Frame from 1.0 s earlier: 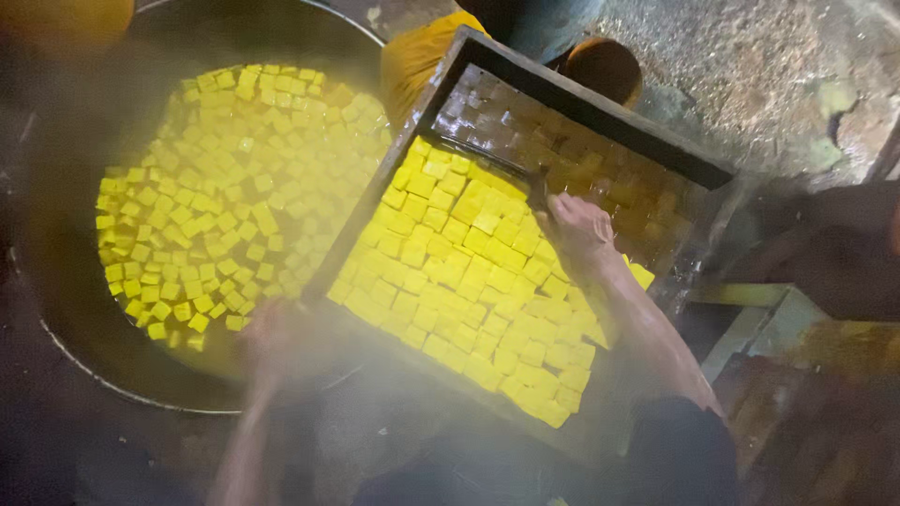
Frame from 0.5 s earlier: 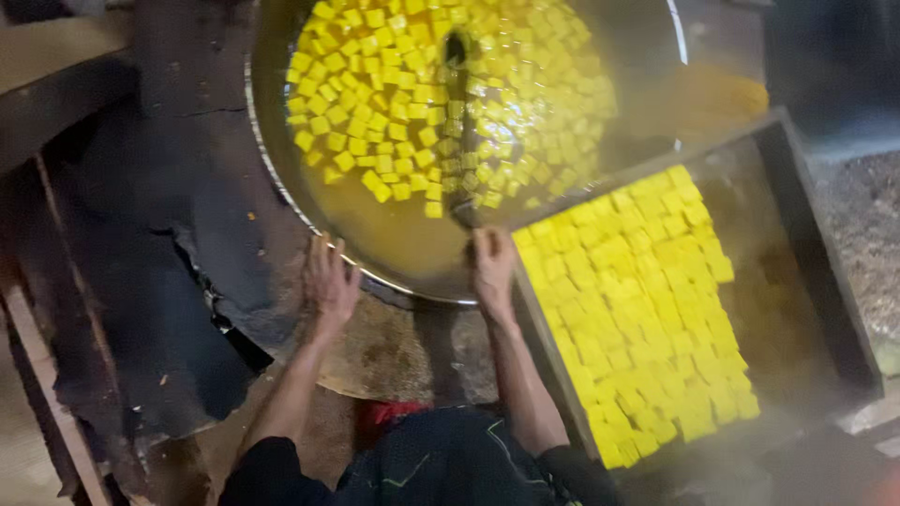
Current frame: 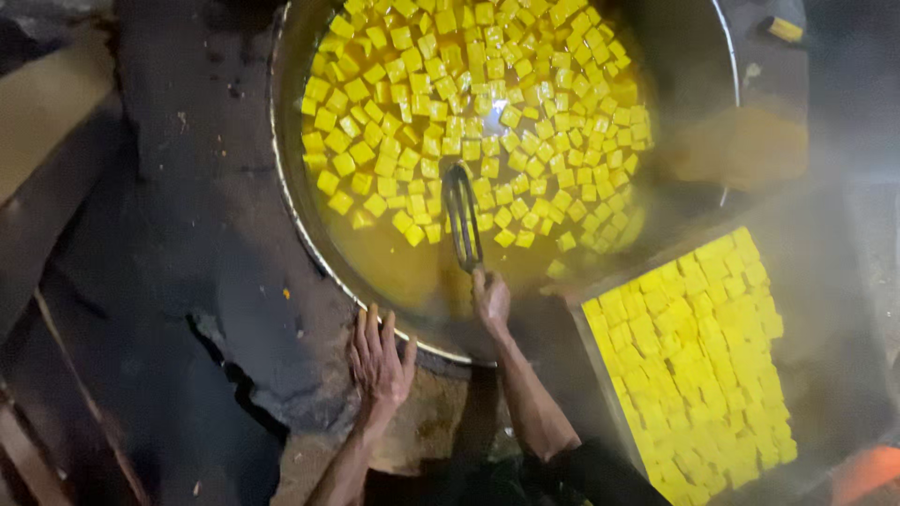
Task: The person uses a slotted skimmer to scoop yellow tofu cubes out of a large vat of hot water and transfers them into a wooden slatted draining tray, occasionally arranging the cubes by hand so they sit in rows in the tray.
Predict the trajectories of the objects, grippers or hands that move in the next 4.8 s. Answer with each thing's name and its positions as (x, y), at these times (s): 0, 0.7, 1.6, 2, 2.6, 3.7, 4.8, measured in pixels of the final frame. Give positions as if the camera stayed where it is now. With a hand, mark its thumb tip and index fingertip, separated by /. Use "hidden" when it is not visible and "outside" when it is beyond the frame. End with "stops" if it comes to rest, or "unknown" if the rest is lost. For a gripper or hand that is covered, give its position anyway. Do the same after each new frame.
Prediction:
dark slotted skimmer: (463, 219) (431, 91) (756, 374) (776, 386) (779, 425) outside (731, 346)
scoopful of yellow tofu cubes: hidden (423, 68) (751, 339) (732, 351) (723, 368) (691, 378) hidden
left hand: (412, 339)/(388, 312) (408, 346)/(383, 320) (385, 326)/(372, 309) (534, 346)/(537, 330) (738, 354)/(773, 347) (692, 359)/(708, 350) (442, 355)/(455, 348)
right hand: (473, 262)/(476, 269) (451, 133)/(461, 139) (762, 430)/(767, 428) (762, 444)/(780, 453) (767, 486)/(781, 492) outside (750, 363)/(749, 359)

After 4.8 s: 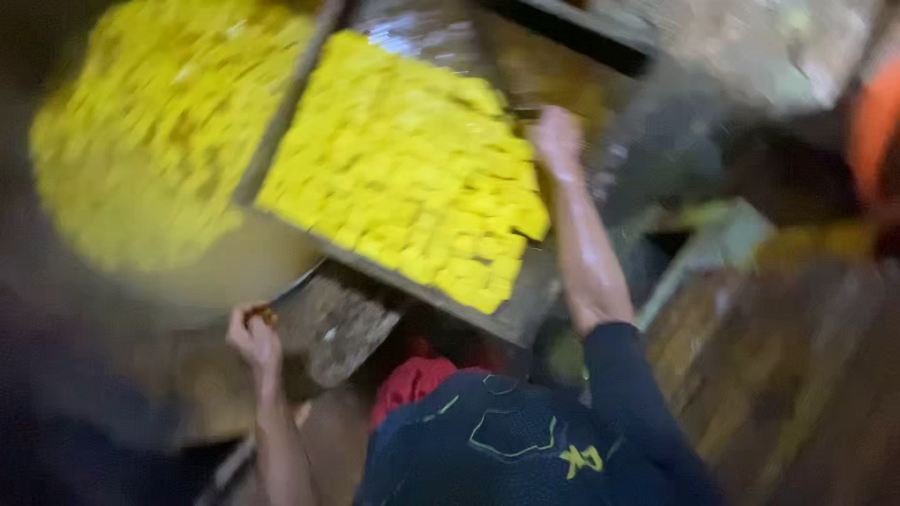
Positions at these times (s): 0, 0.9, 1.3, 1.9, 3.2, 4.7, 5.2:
dark slotted skimmer: (517, 114) (235, 201) (142, 142) (517, 137) (702, 234) (636, 173) (306, 170)
scoopful of yellow tofu cubes: hidden hidden (112, 115) (506, 110) (536, 137) (536, 145) hidden
left hand: (258, 304)/(268, 292) (257, 305)/(255, 301) (255, 309)/(254, 307) (211, 319)/(208, 318) (577, 161)/(594, 130) (544, 133)/(562, 112) (220, 275)/(210, 265)
right hand: (542, 114)/(547, 111) (231, 207)/(257, 207) (184, 173)/(201, 177) (561, 203)/(571, 200) (720, 308)/(737, 305) (705, 216)/(711, 191) (385, 235)/(385, 234)

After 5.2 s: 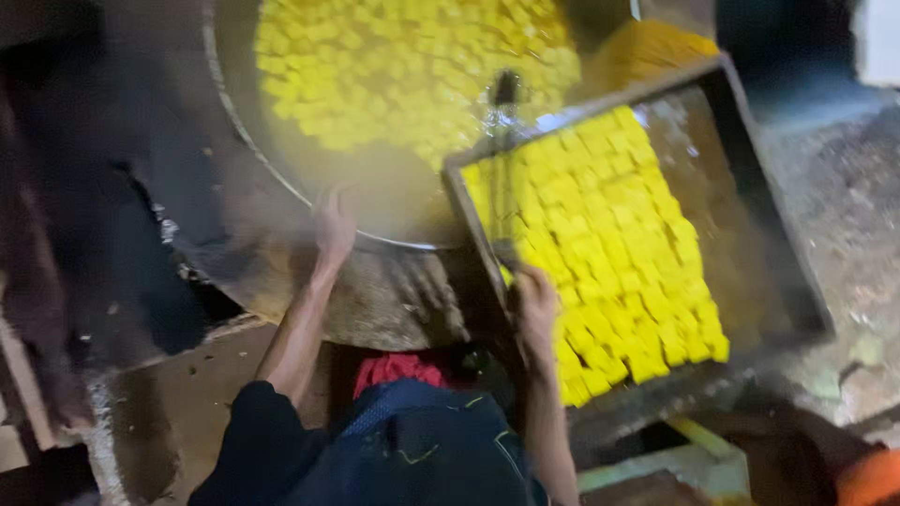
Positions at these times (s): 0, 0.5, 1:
dark slotted skimmer: (503, 180) (411, 197) (414, 136)
left hand: (356, 194)/(354, 180) (329, 217)/(319, 195) (339, 226)/(324, 206)
right hand: (522, 280)/(518, 275) (407, 212)/(426, 223) (403, 152)/(412, 164)

